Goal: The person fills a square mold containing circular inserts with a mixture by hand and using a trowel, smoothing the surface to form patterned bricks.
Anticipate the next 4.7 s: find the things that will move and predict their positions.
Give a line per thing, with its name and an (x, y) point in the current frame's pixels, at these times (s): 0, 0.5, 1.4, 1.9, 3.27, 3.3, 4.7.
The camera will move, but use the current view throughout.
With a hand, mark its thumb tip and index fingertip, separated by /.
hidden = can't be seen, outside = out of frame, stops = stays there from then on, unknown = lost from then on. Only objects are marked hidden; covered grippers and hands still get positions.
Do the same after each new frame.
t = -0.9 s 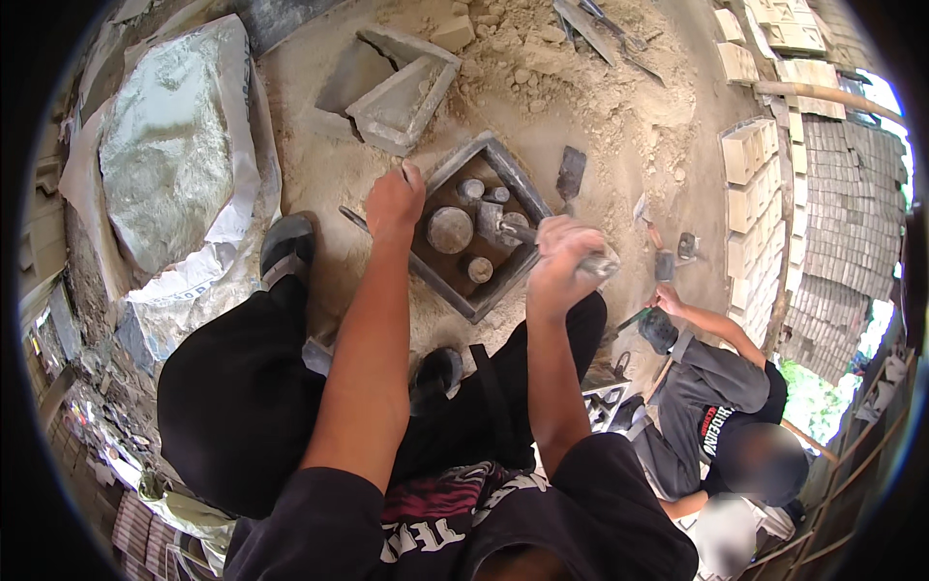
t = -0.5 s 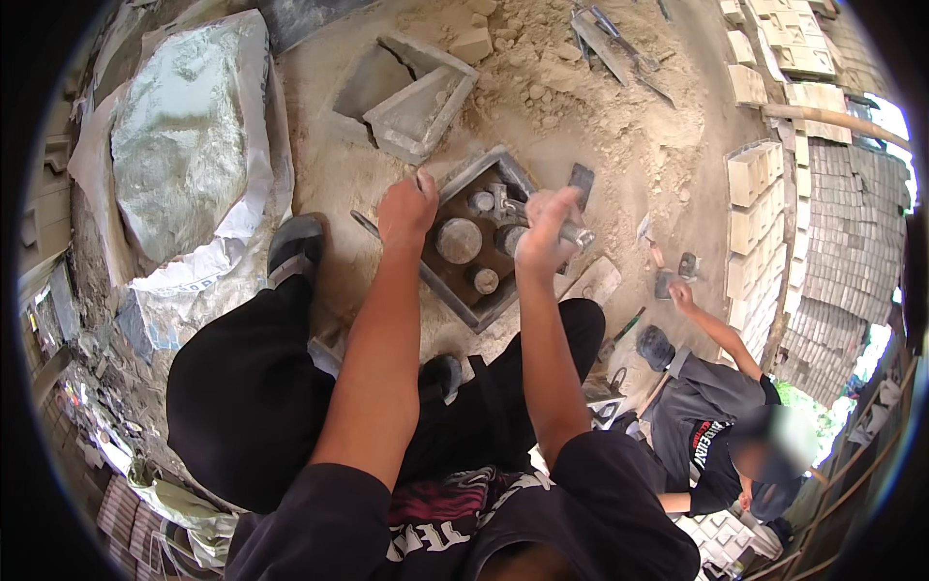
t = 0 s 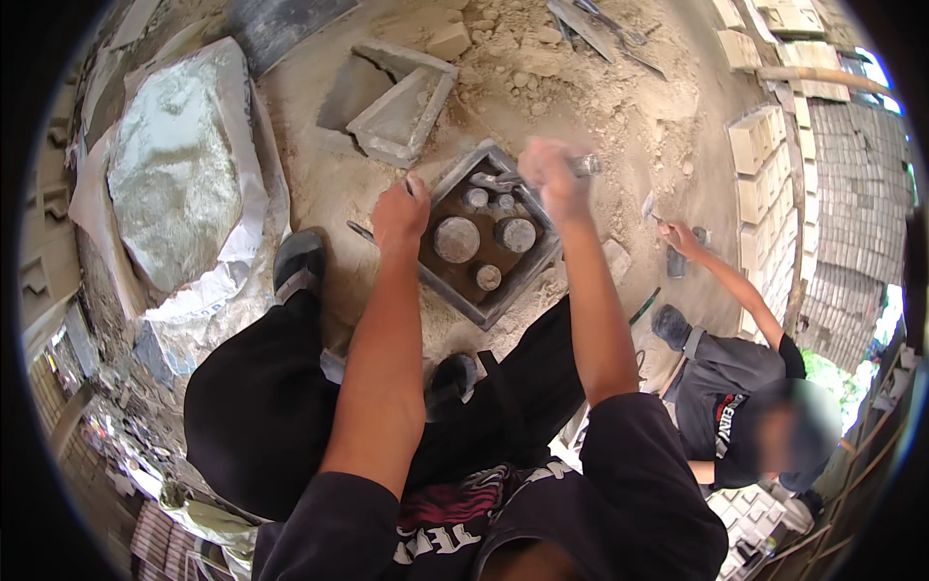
metal hammer-like tamper: (531, 174) (573, 212) (549, 237) (541, 249) (533, 172) (536, 173) (536, 273)
left hand: (415, 176)/(409, 193) (412, 175)/(406, 195) (407, 171)/(402, 189) (409, 171)/(404, 188) (415, 174)/(410, 193) (415, 174)/(410, 193) (415, 165)/(407, 174)
right hand: (554, 135)/(562, 175) (600, 174)/(594, 213) (545, 219)/(554, 255) (562, 226)/(546, 262) (603, 133)/(566, 169) (611, 136)/(573, 173) (545, 240)/(535, 267)

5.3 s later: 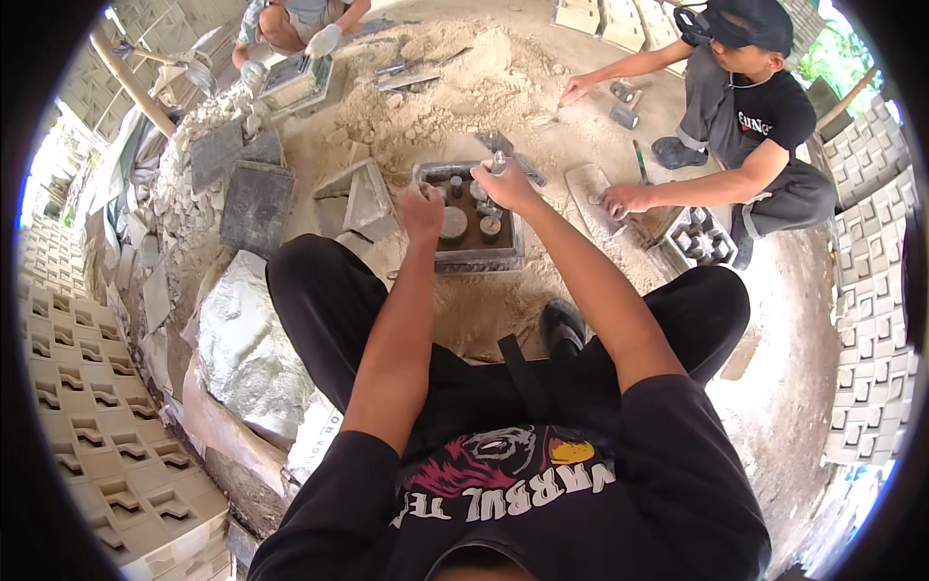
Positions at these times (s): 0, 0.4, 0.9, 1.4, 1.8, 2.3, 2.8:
metal hammer-like tamper: (491, 177) (489, 184) (479, 169) (480, 167) (466, 162) (472, 160) (467, 144)
left hand: (433, 187)/(428, 187) (453, 184)/(441, 185) (442, 164)/(429, 157) (441, 194)/(451, 181) (453, 201)/(467, 198) (451, 116)/(460, 105) (440, 92)/(448, 93)
right hand: (470, 168)/(480, 187) (472, 182)/(489, 182) (461, 134)/(468, 153) (469, 134)/(471, 159) (464, 139)/(470, 154) (478, 132)/(477, 154) (464, 125)/(471, 146)

